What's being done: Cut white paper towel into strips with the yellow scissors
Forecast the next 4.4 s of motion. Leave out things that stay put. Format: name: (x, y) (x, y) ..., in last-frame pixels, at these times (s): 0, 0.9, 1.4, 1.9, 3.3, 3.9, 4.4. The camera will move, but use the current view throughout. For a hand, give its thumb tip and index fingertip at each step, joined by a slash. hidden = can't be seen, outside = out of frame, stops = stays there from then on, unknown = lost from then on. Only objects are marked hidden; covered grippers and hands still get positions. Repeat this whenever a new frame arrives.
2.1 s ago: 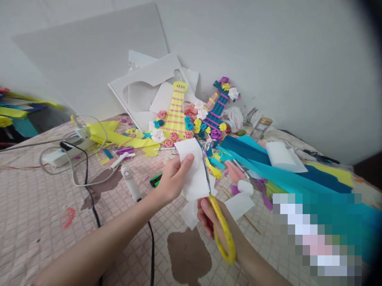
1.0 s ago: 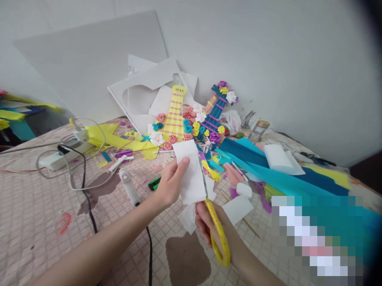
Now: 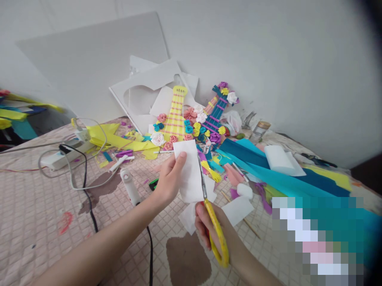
white paper towel strip: (189, 171) (191, 172) (193, 174) (195, 176) (194, 176) (190, 176) (188, 178)
left hand: (186, 153)/(189, 162) (188, 157)/(193, 163) (191, 161)/(192, 172) (193, 162)/(195, 172) (190, 160)/(191, 174) (188, 159)/(186, 175) (191, 156)/(186, 175)
right hand: (193, 205)/(205, 220) (199, 202)/(197, 216) (200, 201)/(198, 213) (195, 206)/(204, 220) (196, 203)/(198, 216) (195, 205)/(198, 218) (193, 205)/(196, 218)

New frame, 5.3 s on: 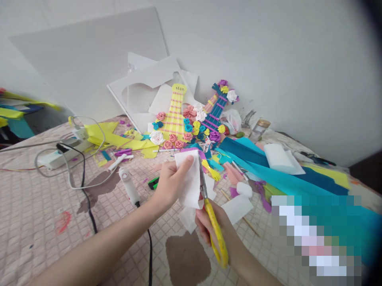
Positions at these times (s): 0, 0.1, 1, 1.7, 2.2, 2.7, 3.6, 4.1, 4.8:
yellow and red handled scissors: (208, 206) (208, 206) (207, 206) (208, 206) (208, 205) (209, 205) (213, 201) (225, 189) (241, 178)
white paper towel strip: (189, 180) (189, 180) (189, 180) (190, 181) (189, 181) (190, 182) (193, 173) (178, 164) (198, 174)
left hand: (193, 158)/(187, 180) (193, 158)/(186, 180) (192, 158)/(183, 179) (192, 160)/(179, 179) (192, 160)/(183, 180) (192, 162)/(185, 181) (193, 156)/(196, 160) (178, 145)/(177, 153) unknown
right hand: (191, 207)/(197, 215) (191, 207)/(199, 216) (191, 205)/(199, 220) (192, 206)/(199, 219) (191, 207)/(202, 221) (192, 206)/(203, 220) (205, 196)/(200, 215) (220, 181)/(213, 200) (236, 171)/(228, 186)

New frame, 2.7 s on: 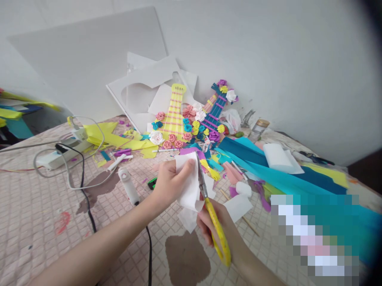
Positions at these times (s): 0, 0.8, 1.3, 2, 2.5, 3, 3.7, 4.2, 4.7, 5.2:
yellow and red handled scissors: (208, 204) (212, 200) (224, 188) (240, 178) (233, 181) (229, 183) (269, 173) (239, 177) stops
white paper towel strip: (189, 181) (192, 173) (178, 164) (198, 174) (215, 182) (193, 184) (173, 185) stops
white paper towel strip: (189, 220) (189, 220) (189, 220) (189, 220) (189, 220) (189, 220) (189, 220) (208, 207) (207, 204) (199, 183)
left hand: (192, 162)/(184, 181) (192, 155)/(195, 160) (178, 145)/(176, 152) unknown
right hand: (192, 206)/(202, 220) (204, 195)/(200, 214) (219, 181)/(213, 199) (235, 171)/(227, 185) (212, 189)/(221, 187) (212, 191)/(219, 191) (248, 171)/(250, 184) (224, 177)/(229, 184) (218, 185)/(230, 183) (222, 178)/(220, 183)

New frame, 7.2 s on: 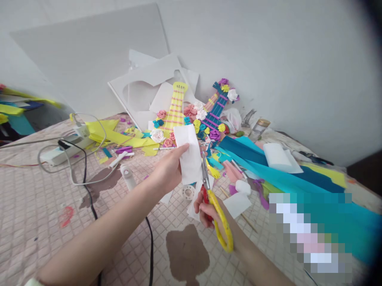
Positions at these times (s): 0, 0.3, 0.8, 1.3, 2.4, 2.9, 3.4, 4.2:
left hand: (190, 145)/(200, 145) (190, 145)/(200, 144) (190, 144)/(202, 141) (190, 143)/(201, 140) (189, 142)/(200, 140) (189, 143)/(200, 139) (194, 146)/(205, 146) (197, 148)/(207, 146)
right hand: (198, 204)/(200, 207) (198, 204)/(199, 206) (198, 202)/(200, 205) (197, 199)/(200, 206) (196, 197)/(200, 212) (195, 197)/(199, 212) (197, 201)/(201, 207) (199, 202)/(202, 205)

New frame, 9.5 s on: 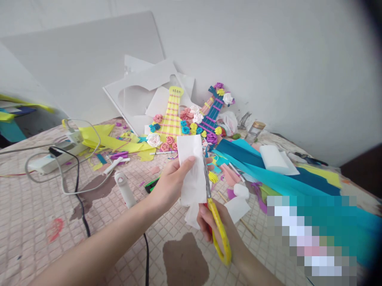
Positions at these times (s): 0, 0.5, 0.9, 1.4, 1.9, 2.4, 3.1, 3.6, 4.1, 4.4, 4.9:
white paper towel strip: (192, 169) (191, 169) (191, 171) (192, 172) (192, 173) (193, 174) (192, 174) (192, 174) (194, 176) (193, 175) (196, 178)
left hand: (199, 157)/(208, 158) (198, 157)/(206, 155) (198, 157)/(207, 156) (199, 159)/(208, 161) (200, 160)/(208, 165) (200, 160)/(205, 167) (200, 161)/(206, 166) (200, 160)/(209, 164) (201, 162)/(205, 173) (200, 162)/(206, 169) (204, 165)/(207, 180)

